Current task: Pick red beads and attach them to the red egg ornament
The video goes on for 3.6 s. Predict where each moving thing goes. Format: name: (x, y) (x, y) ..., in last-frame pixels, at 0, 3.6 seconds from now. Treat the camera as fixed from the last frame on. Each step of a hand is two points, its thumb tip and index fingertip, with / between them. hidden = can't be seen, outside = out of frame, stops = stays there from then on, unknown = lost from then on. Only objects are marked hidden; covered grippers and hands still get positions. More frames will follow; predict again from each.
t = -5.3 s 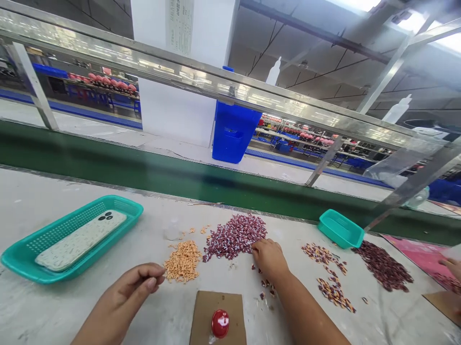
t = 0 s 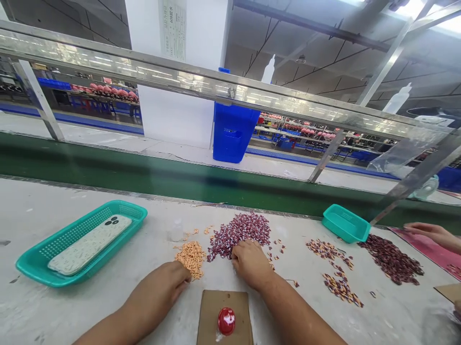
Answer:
left hand: (184, 280)/(189, 291) (192, 298)/(194, 304)
right hand: (237, 257)/(234, 262) (271, 276)/(264, 277)

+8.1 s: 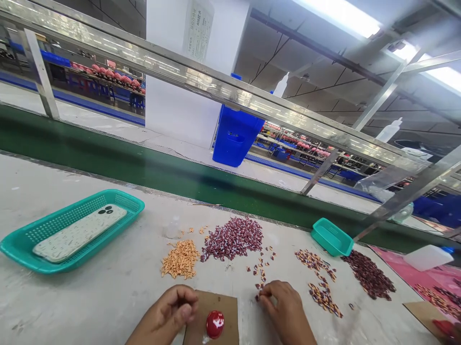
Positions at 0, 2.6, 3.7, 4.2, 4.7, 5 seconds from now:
left hand: (191, 298)/(194, 302) outside/(201, 340) (206, 344)/(195, 344) unknown

